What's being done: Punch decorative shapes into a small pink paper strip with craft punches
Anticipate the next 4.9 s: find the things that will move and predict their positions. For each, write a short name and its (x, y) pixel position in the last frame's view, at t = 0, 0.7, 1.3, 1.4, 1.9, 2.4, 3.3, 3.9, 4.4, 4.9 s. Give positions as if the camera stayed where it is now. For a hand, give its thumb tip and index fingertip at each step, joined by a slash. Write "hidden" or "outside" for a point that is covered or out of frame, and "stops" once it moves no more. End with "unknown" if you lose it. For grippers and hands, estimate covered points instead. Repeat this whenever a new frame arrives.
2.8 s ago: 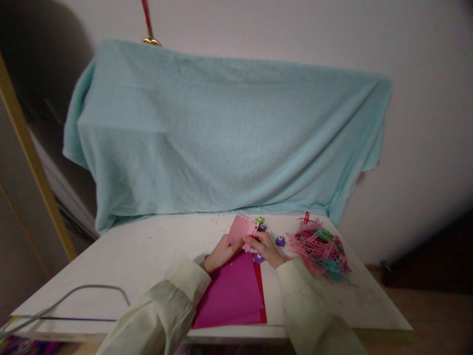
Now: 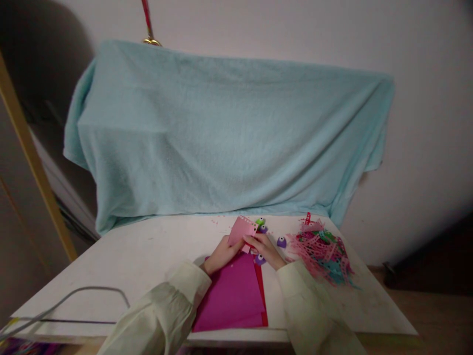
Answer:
left hand: (245, 237)/(246, 245) (244, 236)/(242, 247) (244, 235)/(241, 247) (243, 235)/(241, 247) (244, 235)/(242, 245) (243, 235)/(242, 245) (241, 232)/(239, 244) (243, 233)/(243, 244) (243, 235)/(245, 235) (243, 234)/(244, 236)

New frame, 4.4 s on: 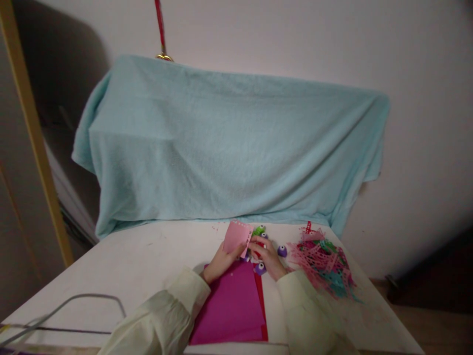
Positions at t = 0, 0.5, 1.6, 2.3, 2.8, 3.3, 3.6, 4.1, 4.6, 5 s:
small pink paper strip: (237, 239) (238, 236) (241, 235) (240, 235) (240, 234) (241, 231) (255, 228) (250, 229) (242, 234) (243, 234)
red craft punch: (259, 246) (260, 245) (262, 244) (262, 244) (260, 245) (258, 246) (271, 238) (270, 239) (263, 245) (263, 244)
right hand: (251, 244)/(250, 247) (253, 242)/(252, 243) (253, 241)/(252, 242) (253, 241)/(252, 243) (251, 242)/(251, 243) (250, 244)/(249, 244) (266, 233)/(264, 233) (262, 235)/(259, 236) (253, 242)/(252, 244) (252, 242)/(252, 244)

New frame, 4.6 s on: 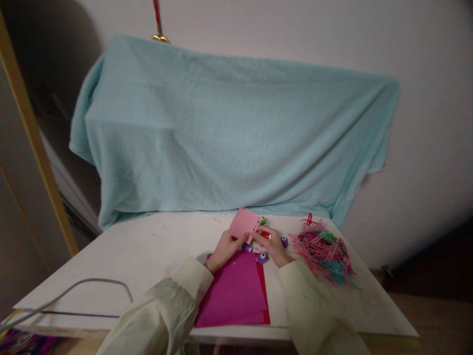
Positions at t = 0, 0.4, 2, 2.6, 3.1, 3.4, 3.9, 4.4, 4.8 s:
small pink paper strip: (245, 225) (245, 225) (226, 217) (227, 217) (235, 219) (237, 221) (241, 224) stops
red craft punch: (258, 234) (258, 234) (258, 234) (258, 234) (258, 234) (258, 234) (259, 233) (265, 225) (262, 229)
left hand: (248, 234)/(249, 237) (248, 234)/(248, 239) (233, 223)/(233, 235) (234, 224)/(235, 237) (240, 227)/(240, 236) (242, 228)/(243, 236) (246, 232)/(246, 238) stops
right hand: (255, 232)/(254, 235) (254, 233)/(254, 234) (266, 227)/(267, 218) (263, 231)/(263, 230) (266, 231)/(263, 231) (261, 236)/(259, 227) (259, 238)/(257, 231) (262, 228)/(266, 226) (258, 231)/(262, 226)

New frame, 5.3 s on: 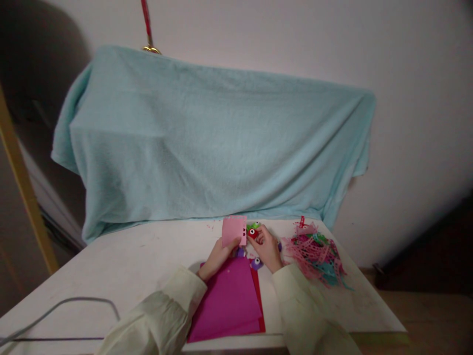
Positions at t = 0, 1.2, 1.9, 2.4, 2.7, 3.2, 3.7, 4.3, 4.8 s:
small pink paper strip: hidden (228, 227) (236, 233) (233, 230) (226, 226) (226, 226) (231, 228) (223, 225) (223, 226)
right hand: (251, 237)/(254, 235) (249, 243)/(253, 237) (267, 234)/(267, 228) (260, 235)/(265, 226) (284, 227)/(277, 225) (291, 225)/(279, 227) (291, 223)/(278, 229) (242, 261)/(232, 255) (241, 251)/(238, 240)

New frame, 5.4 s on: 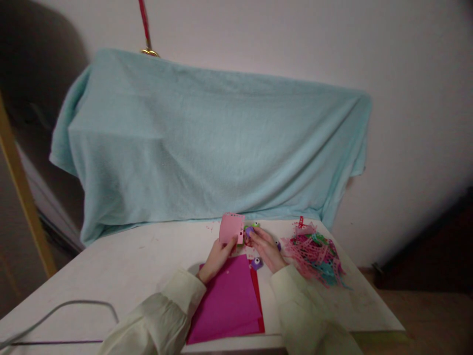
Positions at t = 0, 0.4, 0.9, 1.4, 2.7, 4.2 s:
purple craft punch: (248, 234) (249, 239) (248, 238) (250, 237) (245, 242) (247, 244)
right hand: (253, 233)/(250, 230) (252, 233)/(249, 236) (251, 234)/(248, 236) (253, 233)/(249, 236) (244, 242)/(240, 242) (245, 244)/(245, 247)

